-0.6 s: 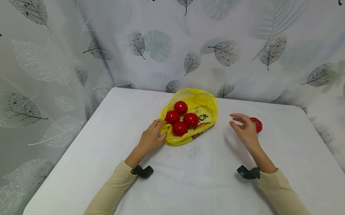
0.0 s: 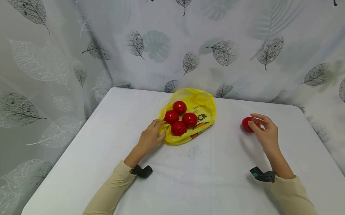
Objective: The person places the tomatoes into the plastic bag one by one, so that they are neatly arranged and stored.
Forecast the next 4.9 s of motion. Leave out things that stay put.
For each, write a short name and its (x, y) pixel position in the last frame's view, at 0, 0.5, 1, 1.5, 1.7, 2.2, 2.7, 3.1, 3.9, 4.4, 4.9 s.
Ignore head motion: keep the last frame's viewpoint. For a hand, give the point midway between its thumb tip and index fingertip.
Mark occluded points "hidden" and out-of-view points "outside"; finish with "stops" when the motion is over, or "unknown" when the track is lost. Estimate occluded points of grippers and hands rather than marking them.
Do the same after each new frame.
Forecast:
red tomato with green stem: (251, 124) (251, 124) (251, 125) (251, 124) (250, 124) (243, 121) (231, 116) (219, 111) (201, 109) (197, 108) (196, 107)
right hand: (252, 117) (258, 119) (254, 121) (253, 120) (252, 120) (246, 116) (233, 112) (221, 108) (203, 105) (197, 104) (196, 104)

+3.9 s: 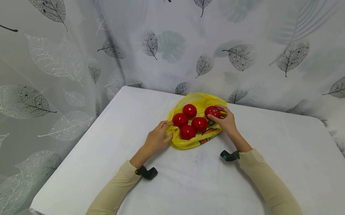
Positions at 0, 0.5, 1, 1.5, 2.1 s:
red tomato with green stem: (213, 113) (208, 112) stops
right hand: (214, 110) (209, 108) (208, 108) (208, 110) (212, 114)

